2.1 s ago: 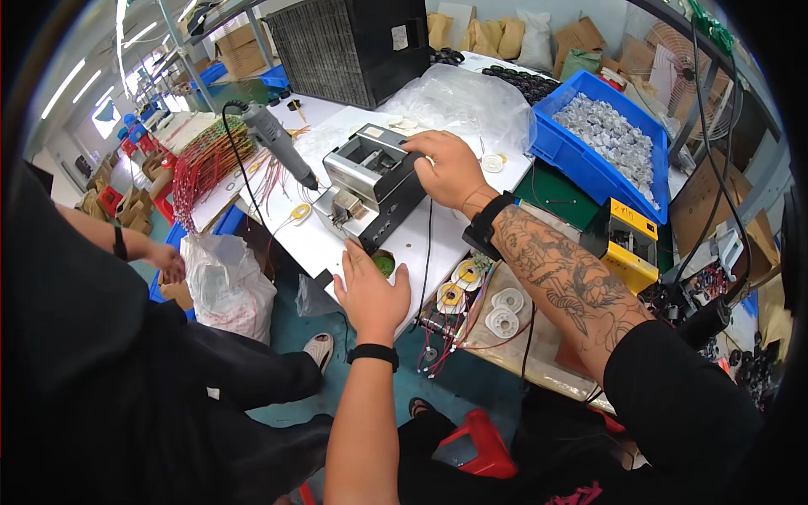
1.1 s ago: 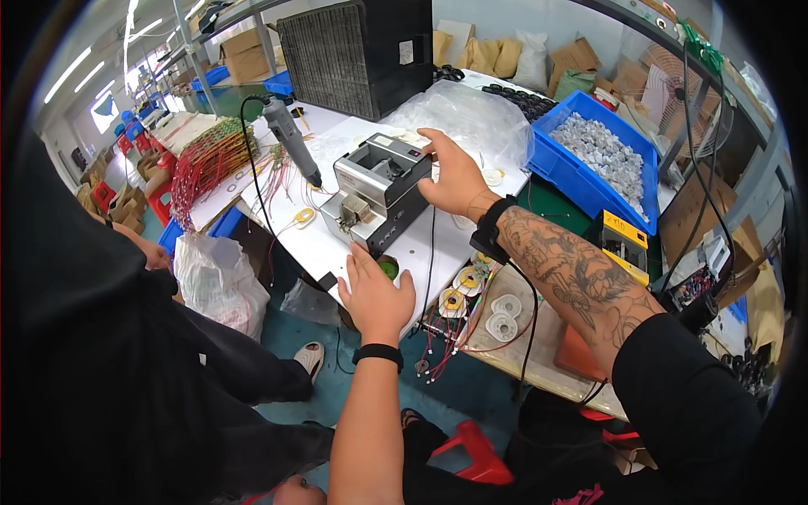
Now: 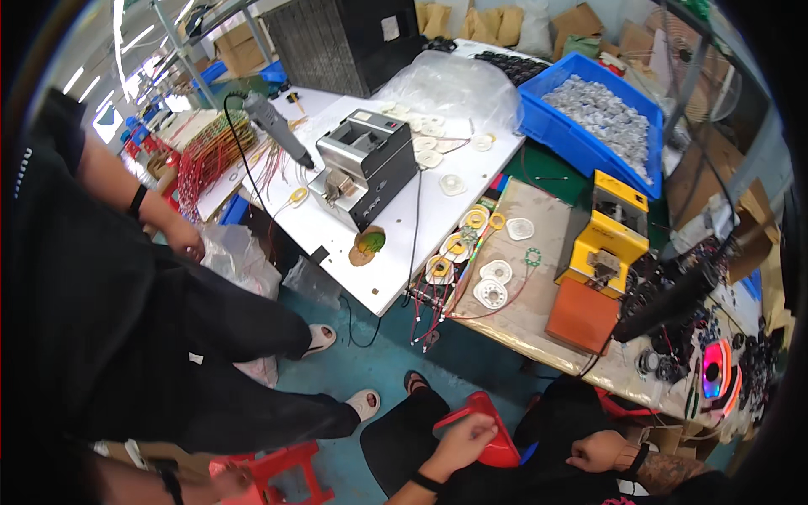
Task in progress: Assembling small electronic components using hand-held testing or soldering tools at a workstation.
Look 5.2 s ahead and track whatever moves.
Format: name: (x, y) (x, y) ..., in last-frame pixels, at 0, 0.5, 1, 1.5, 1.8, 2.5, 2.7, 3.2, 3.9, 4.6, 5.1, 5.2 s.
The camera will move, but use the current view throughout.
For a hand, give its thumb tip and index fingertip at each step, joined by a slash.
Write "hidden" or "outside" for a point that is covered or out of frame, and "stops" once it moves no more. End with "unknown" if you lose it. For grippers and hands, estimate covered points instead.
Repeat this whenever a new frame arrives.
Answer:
black electric screwdriver: (669, 300) (669, 300) (669, 300) (669, 300) (669, 300) (663, 280) (700, 300) (729, 326) (697, 305) (674, 293) stops
white plastic housing: (490, 294) (490, 294) (490, 294) (490, 294) (490, 294) (490, 294) (490, 294) (490, 294) (492, 283) (443, 425) (498, 389) (517, 372)
green ring circuit board with wires: (533, 258) (533, 258) (533, 258) (533, 258) (533, 258) (533, 258) (533, 258) (533, 258) (533, 258) (533, 258) (541, 281) (534, 294)
left hand: (495, 432)/(493, 421) (514, 439)/(502, 442) (513, 439)/(512, 437) (516, 430)/(507, 434) (507, 407)/(497, 411) (434, 366)/(432, 360) (451, 380)/(449, 374) (475, 304)/(469, 292) (488, 287)/(470, 269) (442, 420)/(440, 402) (487, 364)/(505, 374) (506, 339)/(528, 353)
right hand: (570, 465)/(578, 459) (594, 441)/(600, 438) (585, 481)/(586, 474) (579, 459)/(583, 459) (572, 439)/(576, 439) (624, 298)/(644, 272) (662, 314)/(681, 298) (692, 333)/(708, 300) (651, 335)/(655, 321) (482, 325)/(480, 313) (560, 313)/(567, 312) (563, 353)/(572, 349)

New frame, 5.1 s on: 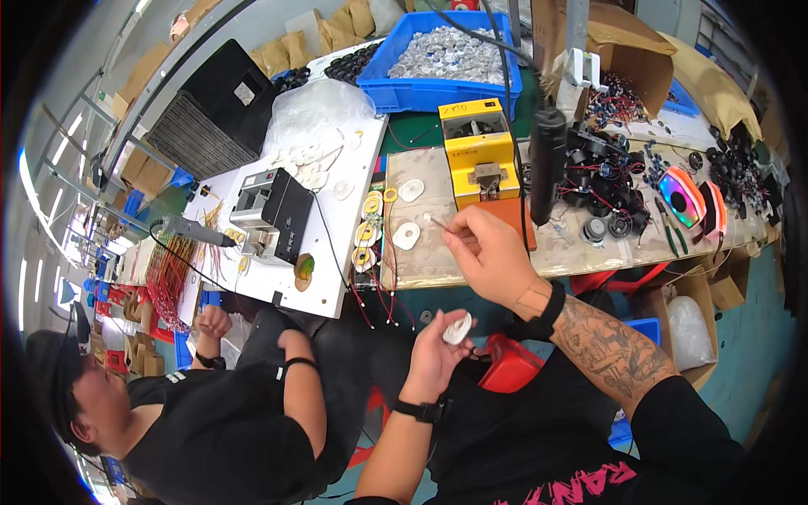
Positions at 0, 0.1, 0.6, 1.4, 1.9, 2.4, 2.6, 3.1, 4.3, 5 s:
white plastic housing: (457, 328) (463, 305) (484, 332) (473, 306) (482, 313) (482, 319) (489, 324) (464, 363) (412, 317) (330, 196)
green ring circuit board with wires: (436, 222) (435, 236) (432, 311) (467, 296) (459, 307) (455, 315) (461, 318) (460, 358) (521, 352) (566, 361)
left hand: (439, 313)/(463, 313) (440, 284)/(470, 286) (471, 314)/(485, 315) (478, 315)/(448, 274) (473, 327)/(453, 280) (471, 325)/(455, 284) (477, 332)/(459, 286) (461, 364)/(458, 339) (396, 323)/(411, 307) (335, 198)/(325, 192)
right hand: (448, 239)/(455, 234) (463, 269)/(470, 262) (558, 329)/(551, 320) (507, 306)/(501, 291) (493, 318)/(493, 306) (504, 318)/(509, 298) (502, 317)/(501, 300) (471, 359)/(469, 345) (516, 355)/(513, 349) (568, 360)/(568, 355)

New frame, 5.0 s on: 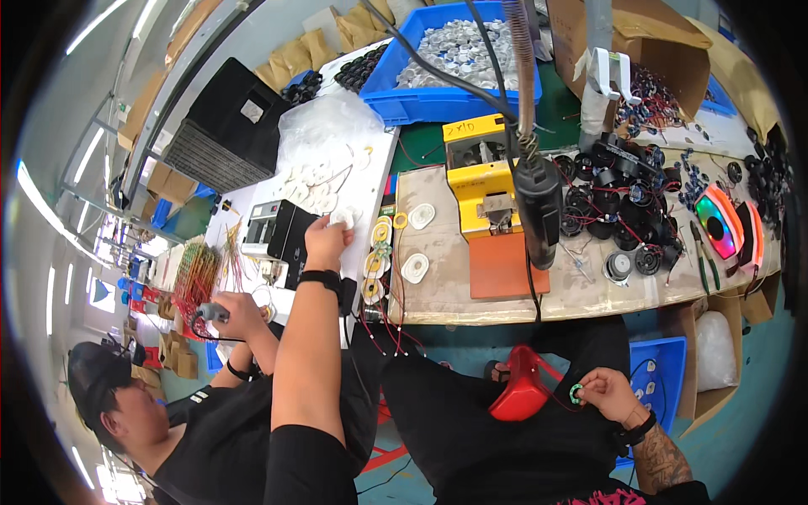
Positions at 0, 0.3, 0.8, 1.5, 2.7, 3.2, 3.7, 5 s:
white plastic housing: (351, 215) (352, 214) (352, 213) (466, 397) (477, 414) (483, 432) (484, 437) (481, 420)
green ring circuit board with wires: (578, 394) (578, 391) (563, 387) hidden (527, 410) hidden hidden (521, 413)
left hand: (346, 221)/(337, 213) (350, 206)/(327, 205) (363, 209)/(361, 213) (459, 392)/(470, 367) (454, 412)/(463, 362) (462, 427)/(477, 383) (466, 432)/(478, 388) (474, 419)/(473, 376)
right hand: (580, 394)/(581, 388) (578, 392)/(580, 387) (570, 389)/(569, 381) (519, 401)/(475, 381) (506, 420)/(513, 406) (508, 433)/(512, 421) (509, 436)/(513, 429) (501, 424)/(509, 413)

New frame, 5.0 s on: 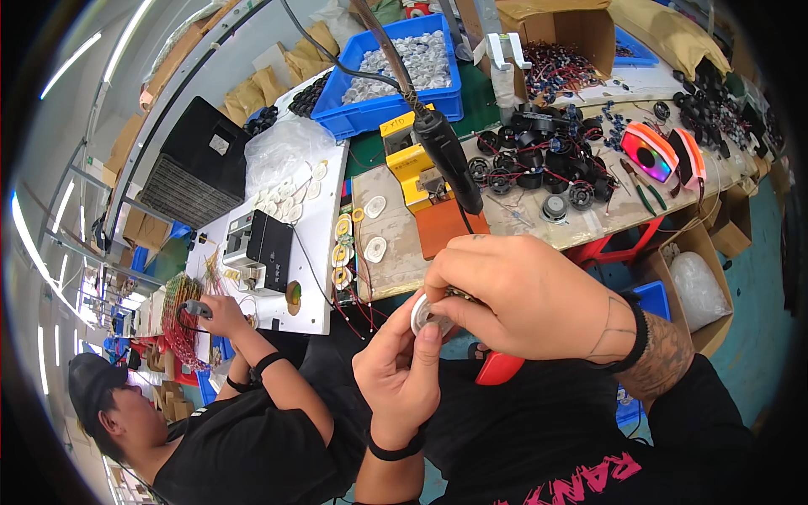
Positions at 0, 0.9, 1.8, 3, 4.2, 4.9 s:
black electric screwdriver: (447, 158) (447, 158) (447, 158) (447, 158) (446, 151) (448, 199)
white plastic housing: (429, 316) (427, 303) (428, 308) (429, 307) (435, 269) (437, 237)
green ring circuit board with wires: (457, 294) (428, 302) (429, 307) (429, 304) (435, 268) (435, 235)
left hand: (428, 326)/(419, 292) (405, 309)/(420, 280) (401, 312)/(420, 282) (402, 313)/(418, 283) (431, 270)/(425, 261) (434, 238)/(427, 231)
right hand: (444, 310)/(445, 293) (444, 293)/(440, 285) (445, 293)/(442, 286) (445, 292)/(445, 282) (449, 188)/(458, 155) (442, 278)/(432, 241)

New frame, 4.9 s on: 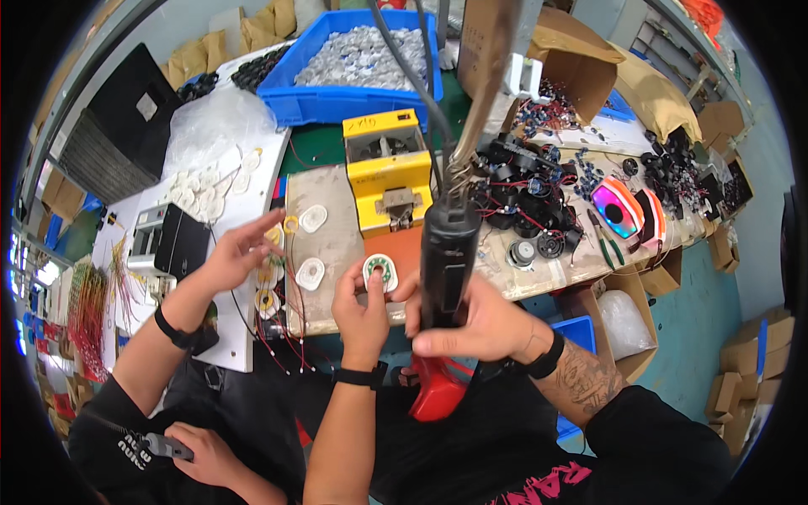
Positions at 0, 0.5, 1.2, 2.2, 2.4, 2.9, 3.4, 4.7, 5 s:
black electric screwdriver: (447, 265) (357, 253) (327, 290) (321, 282) (322, 293) (323, 295) (340, 288) (477, 208) (487, 171)
white plastic housing: (380, 273) (373, 257) (350, 281) (344, 273) (344, 277) (344, 284) (358, 279) (364, 273) (383, 270)
black power cable: (405, 141) (401, 139) (483, 174) (465, 145) (446, 130) (422, 125) (442, 127) hidden (533, 149)
left hand: (378, 274)/(369, 263) (362, 267)/(362, 250) (348, 284)/(343, 266) (336, 279)/(333, 261) (326, 283)/(329, 279) (339, 288)/(331, 270) (344, 287)/(337, 267) (366, 273)/(346, 256) (381, 271)/(368, 260)
right hand: (416, 351)/(398, 299) (436, 305)/(444, 298) (562, 316)/(558, 314) (554, 278)/(555, 278) (549, 284)/(553, 283) (530, 293)/(533, 293) (539, 291)/(547, 294) (434, 234)/(416, 170) (513, 169)/(412, 149)

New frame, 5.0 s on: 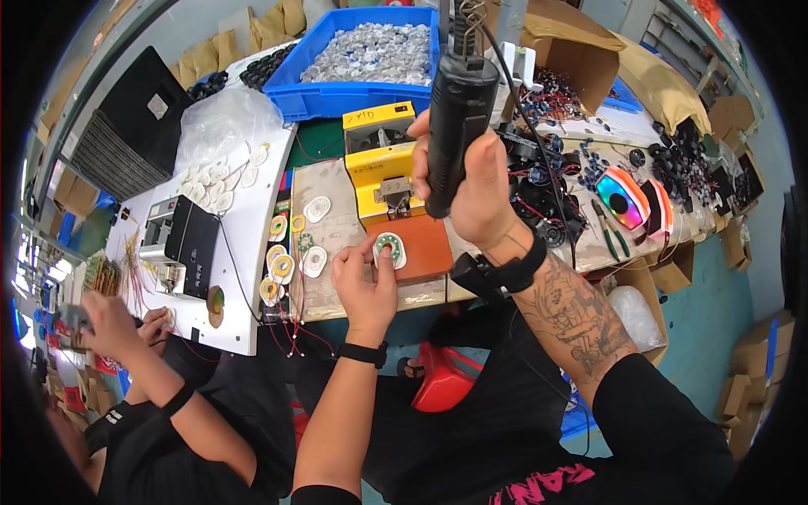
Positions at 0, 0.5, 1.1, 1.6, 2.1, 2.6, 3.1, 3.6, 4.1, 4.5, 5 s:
black electric screwdriver: (457, 130) (401, 136) (409, 148) (403, 151) (398, 155) (405, 159) (402, 162) (408, 160) (401, 148) (452, 161) (471, 173)
white plastic housing: (389, 251) (400, 255) stops
green ring circuit board with wires: (389, 247) (400, 253) stops
left hand: (387, 252)/(375, 242) (393, 256)/(388, 248) (408, 262)/(395, 248) (408, 263)/(395, 249) (406, 267)/(386, 247) (413, 260)/(395, 243) (411, 261)/(394, 243) (413, 261)/(396, 243) (410, 263)/(394, 245) stops
right hand: (498, 139)/(411, 129) (416, 144)/(375, 139) (442, 159)/(383, 166) (431, 166)/(378, 174) (422, 168)/(374, 177) (430, 168)/(390, 170) (422, 168)/(386, 172) (426, 169)/(388, 169) (419, 160)/(376, 162) (403, 190)/(417, 163) (444, 245)/(460, 229)

